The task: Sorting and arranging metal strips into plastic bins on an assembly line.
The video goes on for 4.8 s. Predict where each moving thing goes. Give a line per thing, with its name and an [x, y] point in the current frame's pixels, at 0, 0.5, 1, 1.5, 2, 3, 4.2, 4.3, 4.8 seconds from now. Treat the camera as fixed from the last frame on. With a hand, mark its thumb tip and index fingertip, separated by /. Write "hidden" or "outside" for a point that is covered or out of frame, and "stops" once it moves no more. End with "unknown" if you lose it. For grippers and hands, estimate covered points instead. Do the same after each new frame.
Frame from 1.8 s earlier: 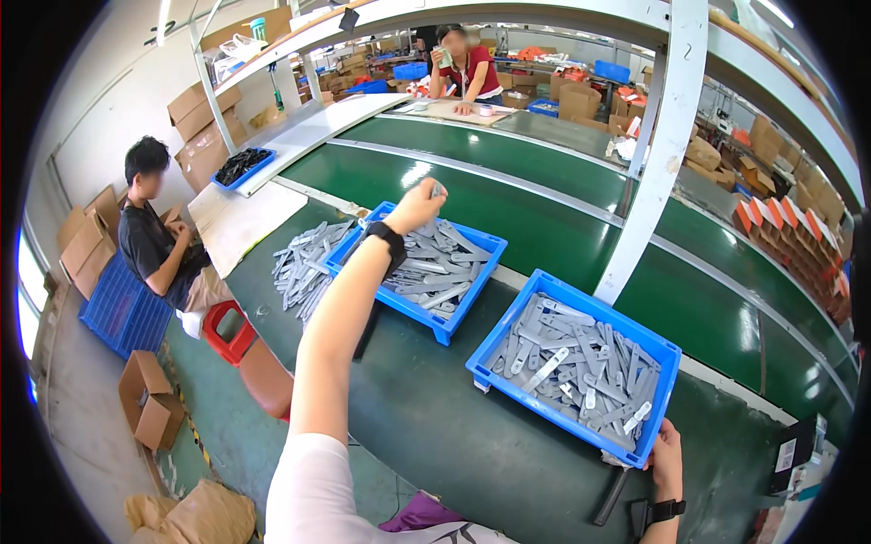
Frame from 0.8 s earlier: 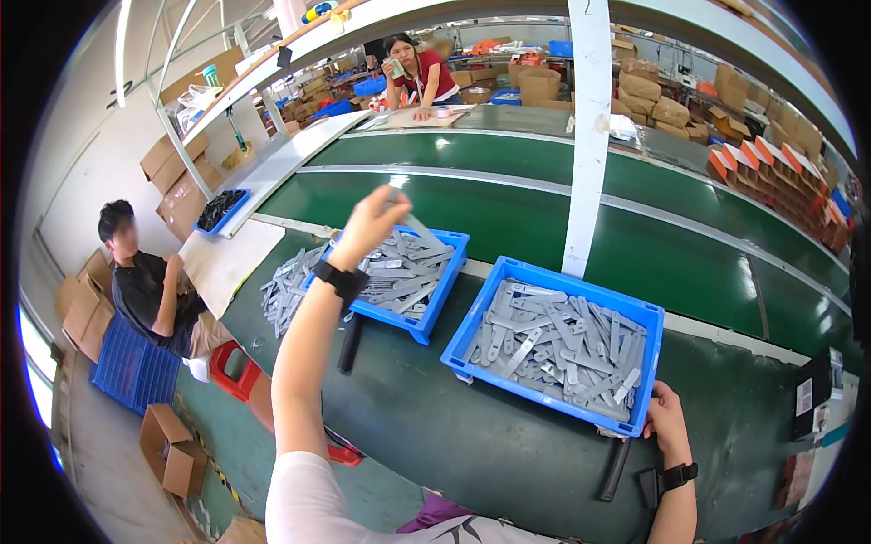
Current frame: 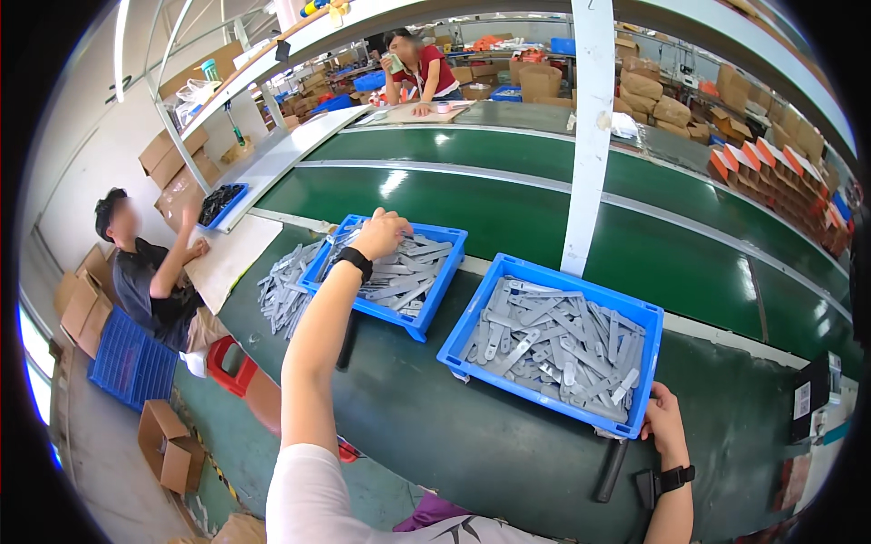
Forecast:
left hand: [399, 239]/[408, 234] [393, 238]/[395, 232] [387, 256]/[403, 245] [374, 259]/[388, 245] [412, 241]/[414, 235] [404, 252]/[406, 248] [431, 266]/[426, 261] [430, 263]/[424, 261] [428, 278]/[423, 262]

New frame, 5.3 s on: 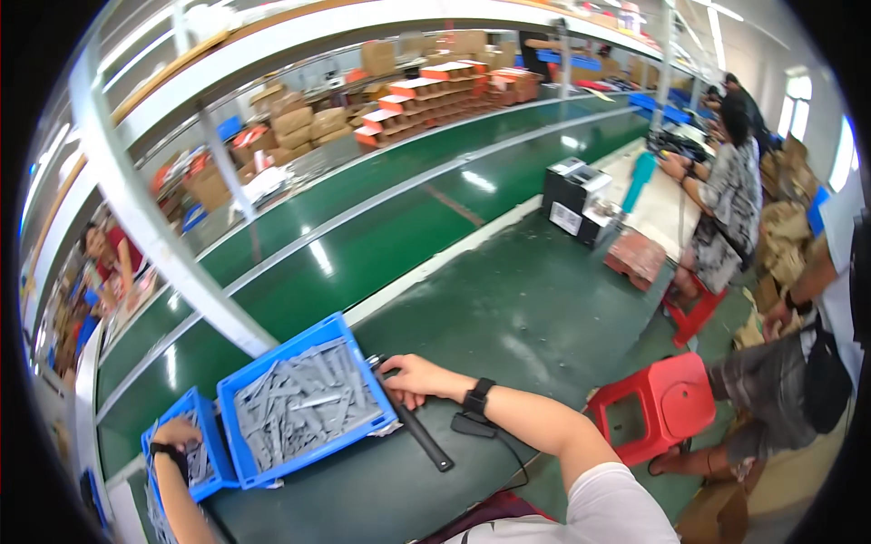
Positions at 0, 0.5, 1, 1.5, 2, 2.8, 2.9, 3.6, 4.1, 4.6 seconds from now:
small bunch of gray metal strips: hidden hidden [217, 498] [264, 504] [264, 504] [264, 504] [264, 504] [226, 504] outside hidden
gray metal strip: hidden hidden hidden [246, 519] [255, 516] [256, 388] [256, 388] hidden hidden hidden
left hand: [196, 442]/[189, 443] [179, 437]/[179, 443] [236, 505]/[236, 500] [248, 525]/[238, 508] [264, 528]/[254, 521] [248, 487]/[225, 477] [282, 490]/[256, 479] [241, 498]/[231, 492] outside unknown
right hand: [385, 385]/[378, 375] [388, 385]/[383, 377] [399, 367]/[395, 364] [402, 364]/[397, 362] [398, 365]/[393, 362] [391, 368]/[384, 363] [393, 367]/[386, 362] [402, 362]/[400, 354] outside unknown

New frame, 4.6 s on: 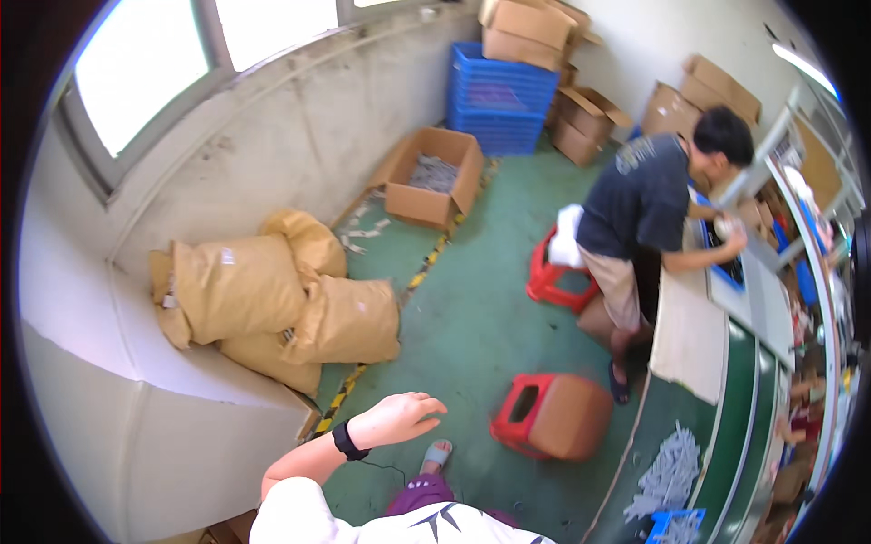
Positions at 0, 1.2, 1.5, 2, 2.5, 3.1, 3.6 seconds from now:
sliding window pane: [140, 61] [140, 61] [140, 61] [159, 66] [205, 42] [248, 30] [248, 27]
left hand: [439, 425]/[446, 413] [255, 193]/[253, 192] [274, 205]/[271, 206] [297, 196]/[293, 197] [306, 146]/[303, 150] [303, 125]/[301, 128] [315, 141]/[310, 146]
right hand: outside [316, 39]/[313, 38] [251, 55]/[245, 57] [223, 53]/[223, 53] [270, 27]/[267, 26] [339, 3]/[336, 3] [318, 30]/[314, 29]

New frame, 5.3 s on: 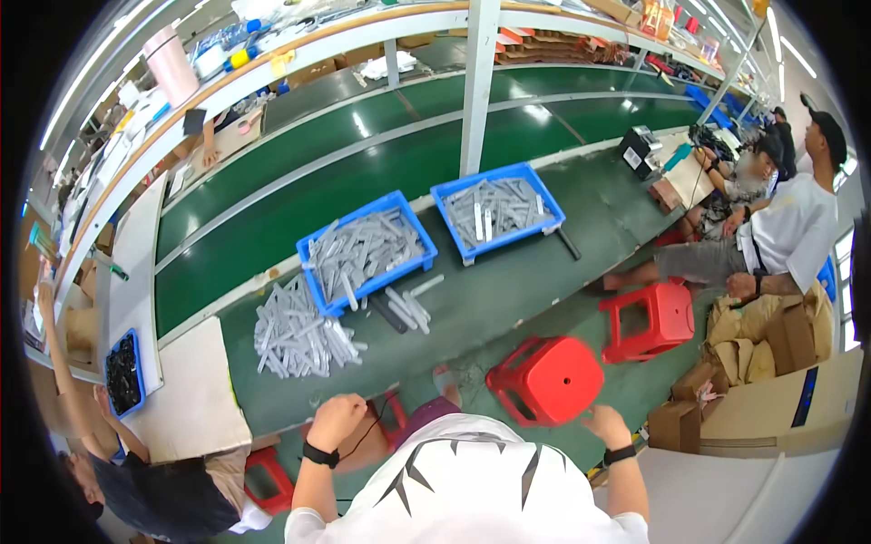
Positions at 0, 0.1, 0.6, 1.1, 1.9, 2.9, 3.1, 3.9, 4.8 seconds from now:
gray metal strip: hidden hidden hidden hidden hidden [512, 190] [508, 192] [359, 300] [485, 276]
left hand: [361, 407]/[361, 405] [370, 419]/[365, 419] [352, 486]/[350, 491] [462, 308]/[463, 298] [474, 259]/[466, 257] [517, 197]/[513, 192] [513, 196]/[512, 194] [363, 313]/[356, 304] [503, 299]/[480, 287]
right hand: [581, 429]/[590, 423] [580, 449]/[590, 435] [622, 395]/[614, 408] [547, 241]/[539, 238] [513, 193]/[514, 184] [527, 180]/[520, 182] [529, 177]/[523, 177] [516, 202]/[512, 195] [518, 191]/[513, 181]

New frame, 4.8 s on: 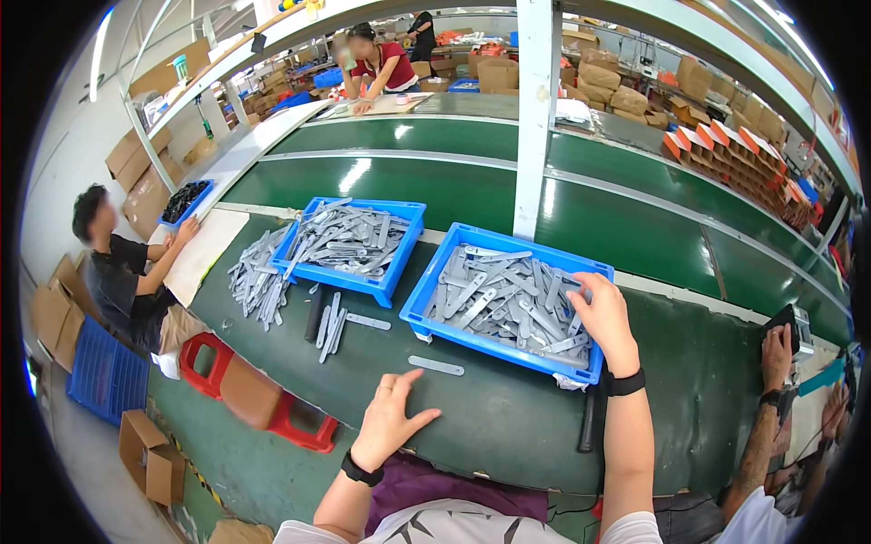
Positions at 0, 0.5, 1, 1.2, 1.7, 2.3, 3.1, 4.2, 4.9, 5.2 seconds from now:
gray metal strip: [435, 366] [437, 367] [430, 383] [426, 402] [411, 399] [390, 392] [364, 384] [360, 388] [258, 311] hidden
gray metal strip: [578, 298] [561, 296] [567, 287] [564, 291] [550, 290] [559, 291] [571, 292] [578, 279] [565, 292] [576, 289]
left hand: [432, 410]/[417, 372] [432, 396]/[434, 367] [428, 386]/[425, 381] [422, 406]/[418, 401] [400, 394]/[395, 390] [93, 407]/[83, 400] [370, 387]/[367, 388] [361, 390]/[363, 389] [281, 329]/[279, 309] [333, 322]/[320, 309]
right hand: [575, 295]/[578, 276] [555, 301]/[556, 281] [568, 282]/[565, 274] [565, 286]/[564, 287] [552, 282]/[553, 289] [584, 282]/[583, 288] [563, 288]/[565, 294] [592, 278]/[588, 263] [581, 289]/[575, 282] [584, 288]/[581, 278]

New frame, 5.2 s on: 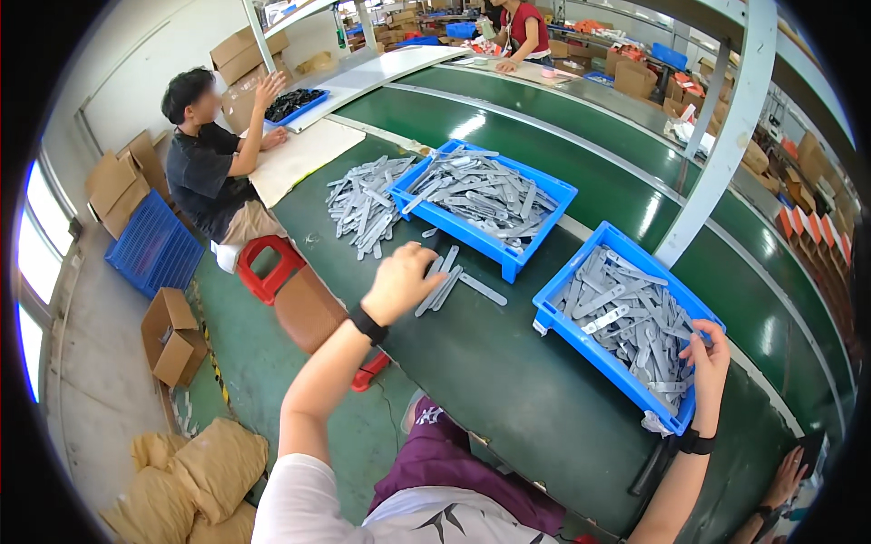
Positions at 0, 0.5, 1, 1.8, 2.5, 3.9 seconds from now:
small bunch of gray metal strips: [444, 283] [456, 280] [405, 260] [360, 215] hidden hidden
left hand: [440, 277]/[430, 258] [472, 288]/[441, 271] [405, 263]/[410, 259] [362, 204]/[357, 192] [468, 215]/[466, 162] [468, 188]/[475, 169]
right hand: [695, 337]/[695, 326] [681, 338]/[683, 325] [680, 335]/[680, 325] [684, 340]/[682, 333] [681, 342]/[680, 335] [677, 342]/[676, 337]

